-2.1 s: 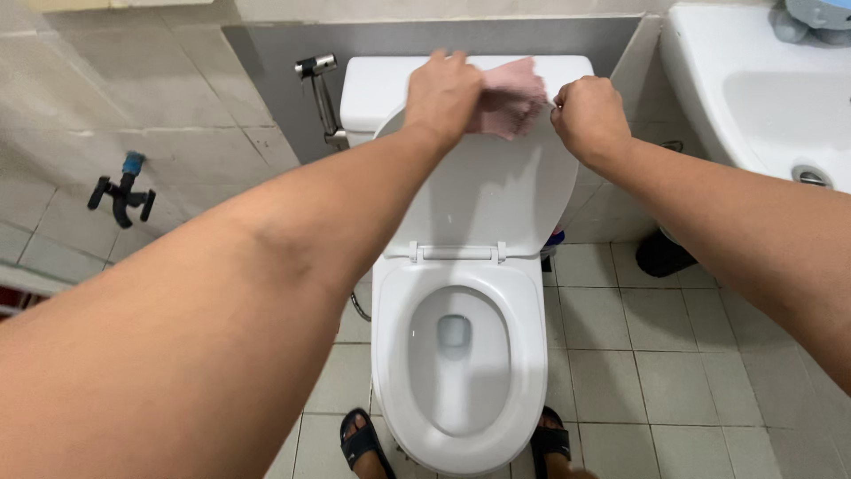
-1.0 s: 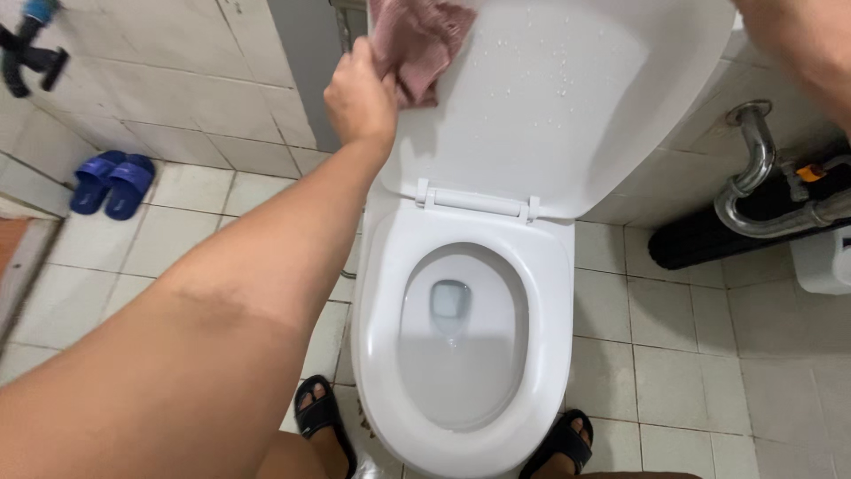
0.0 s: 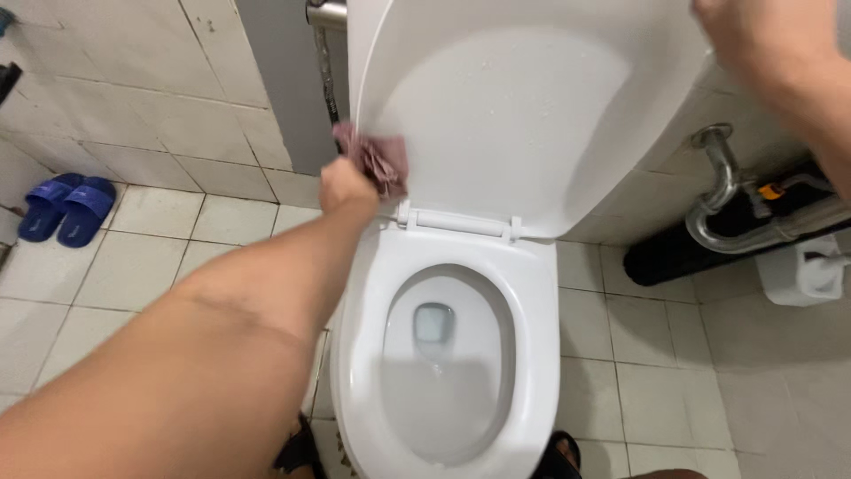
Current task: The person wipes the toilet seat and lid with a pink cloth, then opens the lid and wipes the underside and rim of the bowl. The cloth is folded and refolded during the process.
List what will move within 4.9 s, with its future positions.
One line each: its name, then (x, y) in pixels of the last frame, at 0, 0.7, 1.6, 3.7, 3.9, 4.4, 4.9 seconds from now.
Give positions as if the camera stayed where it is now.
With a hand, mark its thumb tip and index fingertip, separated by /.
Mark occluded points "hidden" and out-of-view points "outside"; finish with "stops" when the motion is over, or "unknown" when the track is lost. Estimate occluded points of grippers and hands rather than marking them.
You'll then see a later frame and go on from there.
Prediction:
pink cloth: (376, 160) outside (627, 2) (624, 130) (653, 85) (641, 34) (612, 160)
white toilet lid: hidden (559, 130) (594, 126) hidden (555, 109) (537, 130) (552, 108)
left hand: (367, 178)/(365, 180) outside outside unknown

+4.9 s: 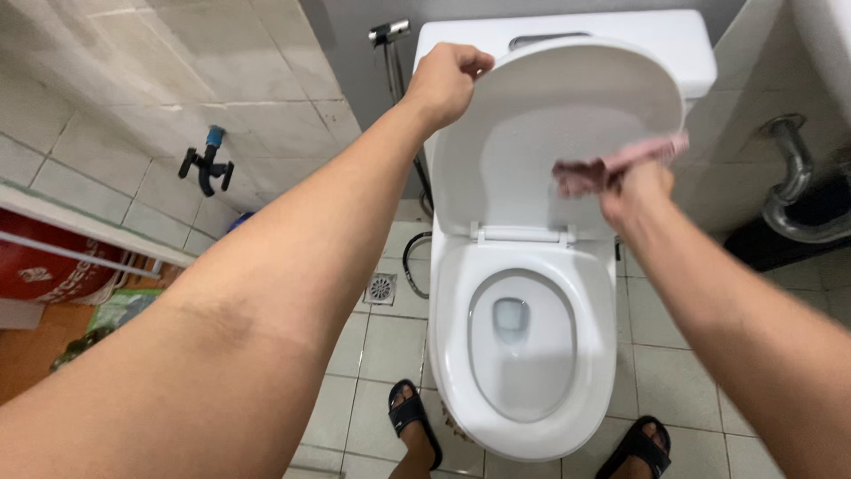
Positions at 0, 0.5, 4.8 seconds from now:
pink cloth: (614, 165) (609, 96) (636, 154)
right hand: (682, 152)/(672, 143) (629, 104)/(627, 101) (632, 156)/(645, 147)

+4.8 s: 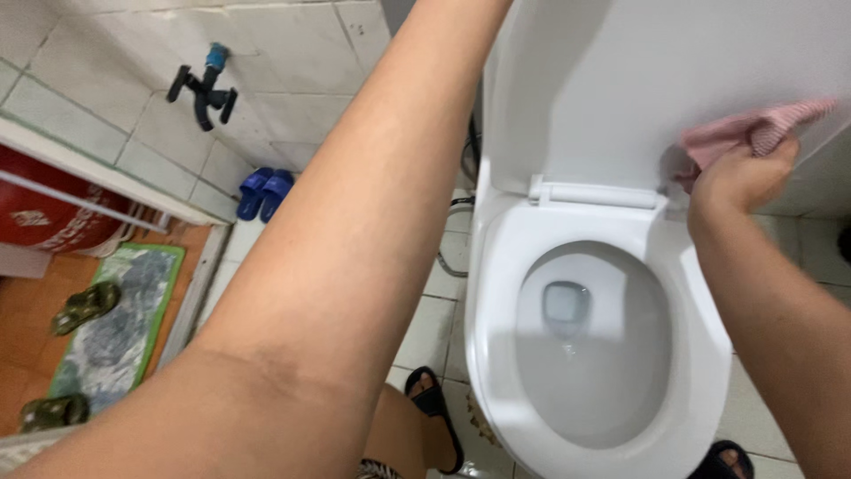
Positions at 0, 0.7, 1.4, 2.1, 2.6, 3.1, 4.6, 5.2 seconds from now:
pink cloth: (745, 136) (575, 177) (618, 209) (580, 193) (645, 236) (703, 218) (600, 245) (639, 250)
white toilet lid: hidden hidden hidden hidden (675, 72) (616, 164) stops
right hand: (739, 137)/(759, 127) (561, 183)/(562, 179) (615, 231)/(601, 210) (571, 204)/(569, 200) (665, 227)/(657, 222) (733, 189)/(670, 195) (568, 217)/(582, 213) (610, 222)/(622, 220)

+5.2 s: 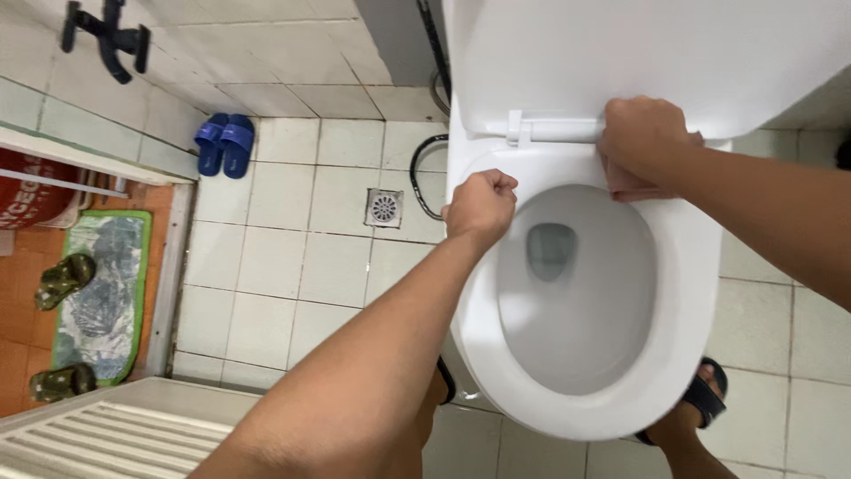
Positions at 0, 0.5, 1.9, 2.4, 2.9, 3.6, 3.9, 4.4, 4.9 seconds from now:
pink cloth: (641, 173) (649, 150) (657, 167) (536, 133) (719, 96) (678, 176) (677, 169) (712, 158) outside
left hand: (508, 192)/(515, 190) (502, 197)/(510, 195) (488, 217)/(494, 212) (461, 168)/(459, 168) outside (424, 220)/(439, 231) (334, 265)/(354, 259) (542, 275)/(532, 277) (782, 249)/(751, 249)
right hand: (607, 141)/(621, 138) (644, 110)/(643, 111) (642, 140)/(641, 125) (552, 87)/(540, 75) (754, 42)/(673, 23) (765, 92)/(656, 124) (744, 116)/(659, 131) (792, 66)/(684, 92) outside

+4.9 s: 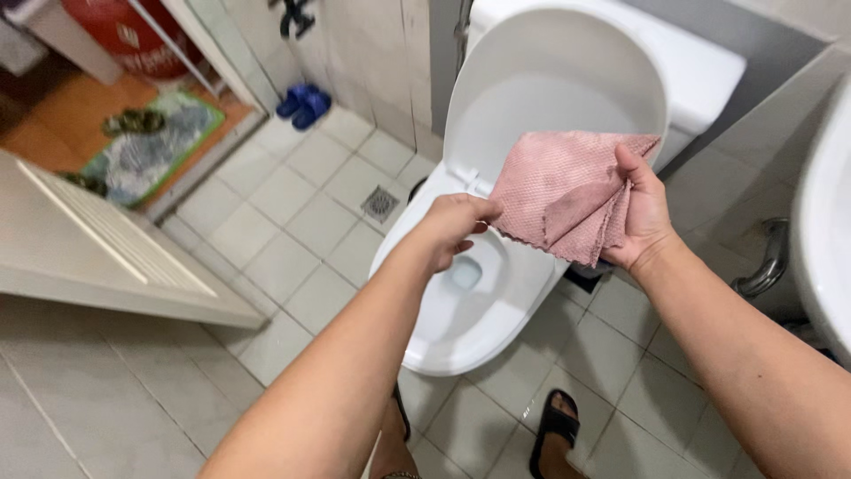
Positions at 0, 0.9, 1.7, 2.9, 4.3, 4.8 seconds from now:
pink cloth: (565, 194) (512, 194) (517, 193) (524, 132) (513, 120) outside
left hand: (499, 207)/(496, 212) (465, 58)/(473, 67) (552, 86)/(523, 84) (378, 59)/(402, 71) (363, 90)/(368, 78) outside
right hand: (620, 142)/(576, 145) (546, 212)/(542, 162) (589, 59)/(530, 99) (676, 45)/(638, 93) (642, 75)/(637, 79) outside

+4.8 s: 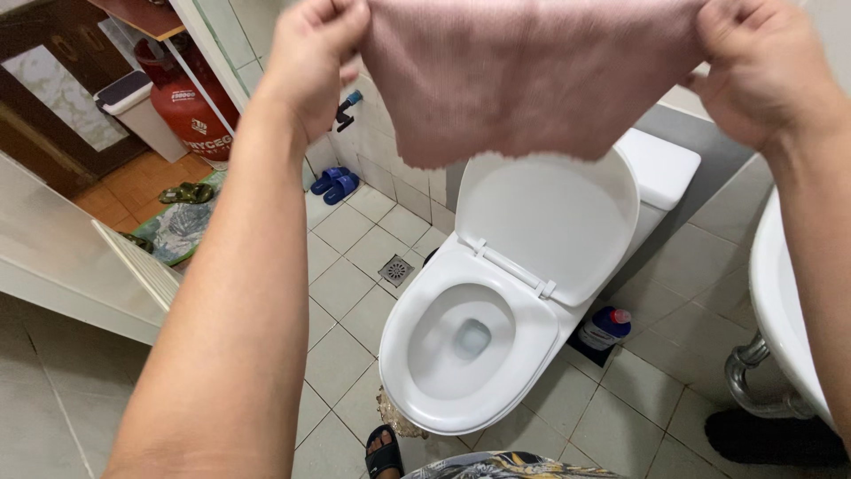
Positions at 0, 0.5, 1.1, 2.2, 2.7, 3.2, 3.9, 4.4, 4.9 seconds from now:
pink cloth: (521, 73) (573, 90) (476, 120) (543, 155) (554, 142) (491, 148) (502, 106) (512, 105) (503, 87)
left hand: (364, 8)/(372, 11) outside (469, 44)/(474, 51) (566, 93)/(539, 54) (515, 133)/(510, 121) (505, 57)/(501, 72) (392, 103)/(401, 72) (412, 49)/(409, 51) (396, 53)/(392, 37)
right hand: (703, 10)/(685, 13) outside (527, 123)/(523, 87) (563, 51)/(570, 20) (595, 47)/(582, 47) (514, 86)/(525, 71) (625, 19)/(615, 24) (619, 63)/(609, 39) (626, 49)/(622, 40)

